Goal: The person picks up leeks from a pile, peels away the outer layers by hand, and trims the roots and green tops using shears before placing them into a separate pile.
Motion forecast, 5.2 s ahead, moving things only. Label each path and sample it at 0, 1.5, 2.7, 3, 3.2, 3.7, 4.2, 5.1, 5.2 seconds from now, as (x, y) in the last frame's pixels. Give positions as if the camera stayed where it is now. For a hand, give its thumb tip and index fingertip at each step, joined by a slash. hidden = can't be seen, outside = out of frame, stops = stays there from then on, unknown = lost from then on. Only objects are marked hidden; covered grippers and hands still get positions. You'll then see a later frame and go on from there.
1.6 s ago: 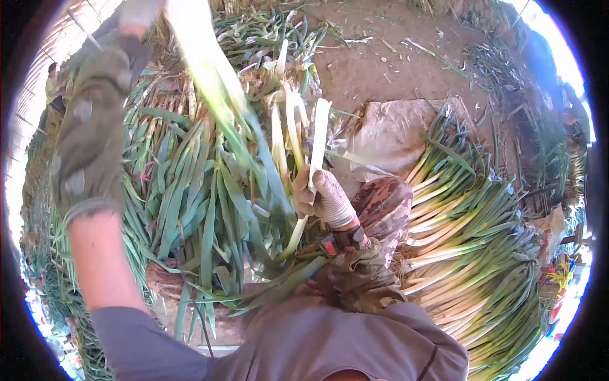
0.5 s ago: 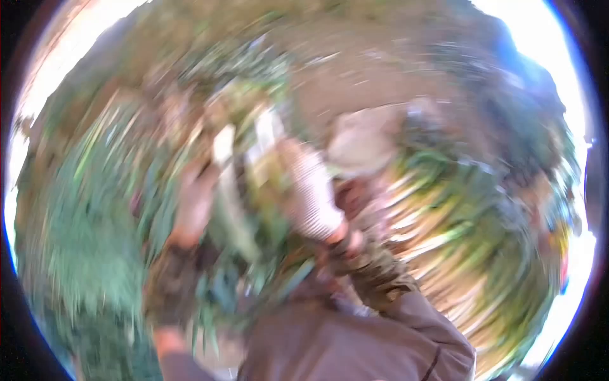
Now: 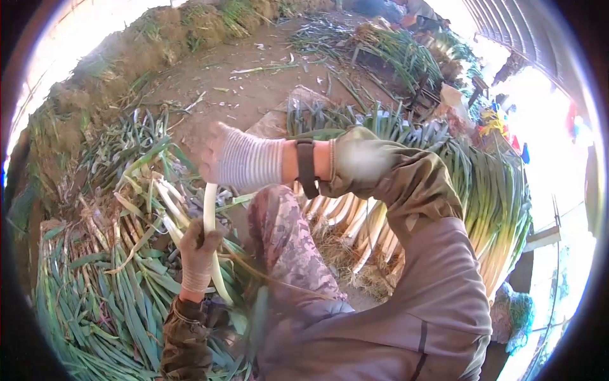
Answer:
peeled leek: (214, 257) (371, 225) hidden hidden hidden hidden hidden hidden hidden
bunch of three leeks: (176, 224) (176, 224) (176, 224) (176, 224) (176, 248) (165, 254) (145, 250) (121, 237) (120, 237)
leek outer sheath with leaves: hidden (158, 237) (101, 234) (102, 240) (102, 240) (102, 240) (102, 240) (137, 245) (131, 249)
left hand: (219, 232)/(216, 225) (193, 244)/(182, 249) (159, 227)/(156, 230) (178, 244)/(170, 246) (177, 241)/(171, 245) (181, 245)/(178, 243) (185, 250)/(179, 249) (136, 208)/(131, 203) (131, 206)/(125, 200)
right hand: (220, 171)/(220, 168) (352, 188)/(355, 187) (141, 241)/(149, 243) (150, 275)/(167, 280) (145, 271)/(167, 279) (159, 260)/(170, 263) (168, 235)/(173, 234) (170, 250)/(172, 259) (173, 252)/(176, 259)

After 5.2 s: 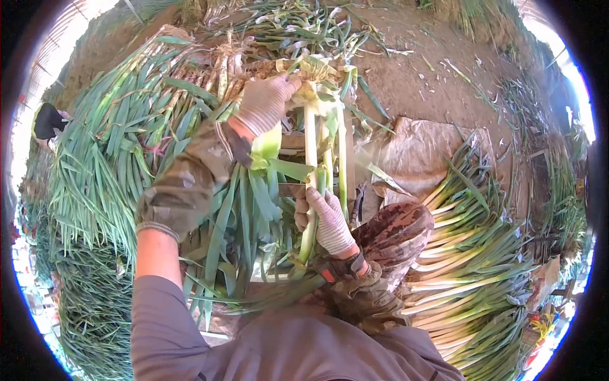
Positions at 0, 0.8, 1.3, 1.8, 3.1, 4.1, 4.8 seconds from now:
bunch of three leeks: (316, 186) (346, 212) (332, 185) (323, 177) (348, 180) (345, 182) (332, 183)
leek outer sheath with leaves: (266, 148) (168, 90) (299, 74) (332, 73) hidden hidden hidden
left hand: (301, 97)/(298, 85) (203, 28)/(200, 23) (296, 34)/(286, 30) (326, 135)/(312, 136) (295, 72)/(296, 72) (279, 47)/(298, 52) (319, 85)/(326, 89)
right hand: (309, 190)/(301, 195) (353, 197)/(348, 199) (328, 177)/(333, 179) (313, 175)/(320, 168) (337, 173)/(335, 174) (330, 181)/(332, 178) (318, 194)/(320, 180)

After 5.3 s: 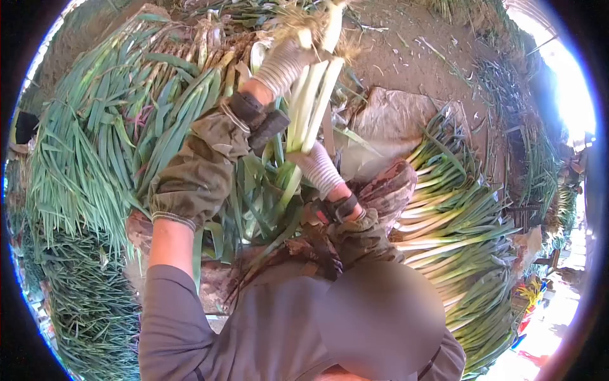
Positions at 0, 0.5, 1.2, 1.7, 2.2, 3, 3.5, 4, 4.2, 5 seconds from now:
bunch of three leeks: (302, 138) (295, 138) (281, 137) (285, 133) (344, 32) outside outside (338, 23) (297, 60) (357, 54)
left hand: (323, 57)/(315, 56) (279, 51)/(272, 55) (292, 77)/(295, 56) (230, 117)/(226, 71) unknown
right hand: (289, 157)/(292, 141) (301, 109)/(299, 86) (278, 109)/(283, 101) (248, 37)/(245, 24) unknown

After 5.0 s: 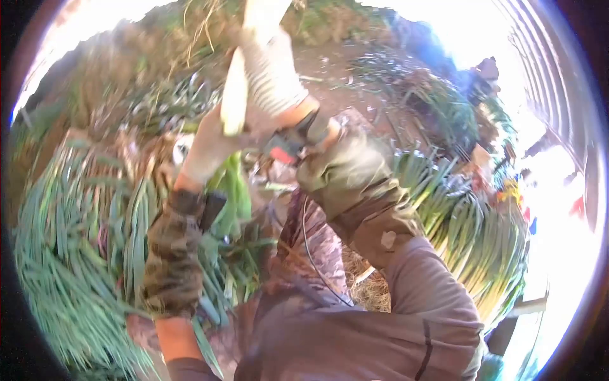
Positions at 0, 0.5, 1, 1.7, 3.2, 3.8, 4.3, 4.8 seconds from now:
bunch of three leeks: (233, 119) (287, 136) (412, 214) (407, 227) (411, 218) hidden hidden hidden
clump of leek peelings: (188, 167) (188, 167) (188, 167) (188, 167) (188, 167) (188, 167) (194, 178) (215, 115)
left hand: (253, 139)/(248, 110) (292, 158)/(294, 133) (368, 90)/(363, 62) (259, 235)/(256, 214) (276, 249)/(268, 238) (249, 249)/(239, 239) (226, 202)/(198, 196) (215, 119)/(209, 112)
right hand: (231, 31)/(238, 30) (354, 105)/(336, 75) (453, 134)/(459, 121) (394, 236)/(396, 241) (364, 269)/(363, 274) (320, 216)/(337, 211) (279, 213)/(301, 192) (271, 194)/(278, 192)

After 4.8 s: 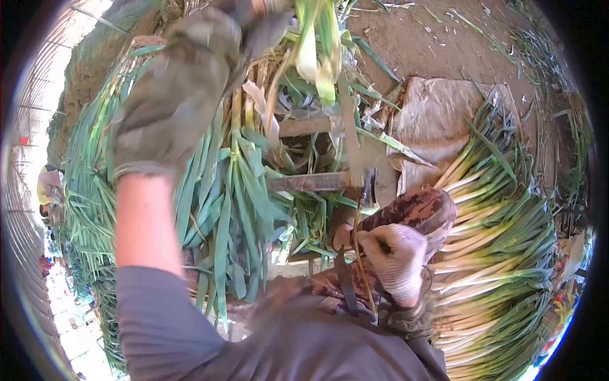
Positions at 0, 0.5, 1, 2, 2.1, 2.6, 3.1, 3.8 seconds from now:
metal trimming tool with hose: (367, 186) (367, 186) (367, 186) (263, 195) (259, 195) (250, 182) (334, 163) (337, 194)
clump of leek peelings: (319, 48) (321, 34) (304, 34) hidden hidden hidden hidden hidden
left hand: (314, 59)/(308, 39) (317, 67)/(317, 45) outside (216, 236)/(233, 224) (226, 239)/(235, 232) (220, 245)/(211, 229) (189, 199)/(171, 185) (241, 209)/(223, 198)
right hand: (362, 237)/(374, 240) (346, 253)/(360, 222) (341, 233)/(348, 219) (290, 304)/(282, 291) (292, 310)/(282, 294) (228, 265)/(227, 221) (295, 243)/(282, 213) (292, 264)/(298, 237)

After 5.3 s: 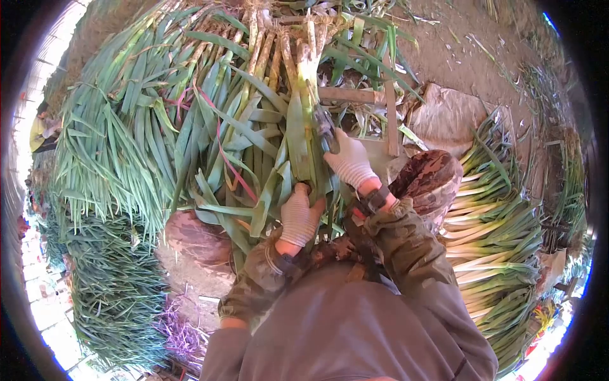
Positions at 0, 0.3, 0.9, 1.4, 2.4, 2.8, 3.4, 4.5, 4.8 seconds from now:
metal trimming tool with hose: (324, 127) (319, 101) (353, 160) (368, 192) (410, 191) (400, 201) (412, 187) (369, 189) (369, 201)
thick leafy leek: (304, 119) (303, 115) (315, 128) (334, 149) (380, 155) (377, 152) (384, 166) (376, 162) (376, 162)
unpeeled leek with brown skin: (293, 95) (292, 87) (296, 100) (314, 130) (363, 136) (355, 128) (359, 132) (343, 145) (331, 150)
left hand: (322, 200)/(307, 190) (322, 200)/(308, 191) (333, 211)/(328, 203) (348, 235)/(342, 215) (378, 182)/(372, 162) (358, 149)/(358, 144) (371, 170)/(364, 153) (345, 172)/(329, 161) (333, 159)/(326, 159)
right hand: (327, 152)/(336, 134) (320, 120)/(328, 108) (353, 186)/(358, 162) (371, 213)/(373, 192) (402, 214)/(405, 190) (395, 227)/(400, 205) (401, 208)/(413, 187) (373, 220)/(382, 198) (374, 231)/(381, 208)

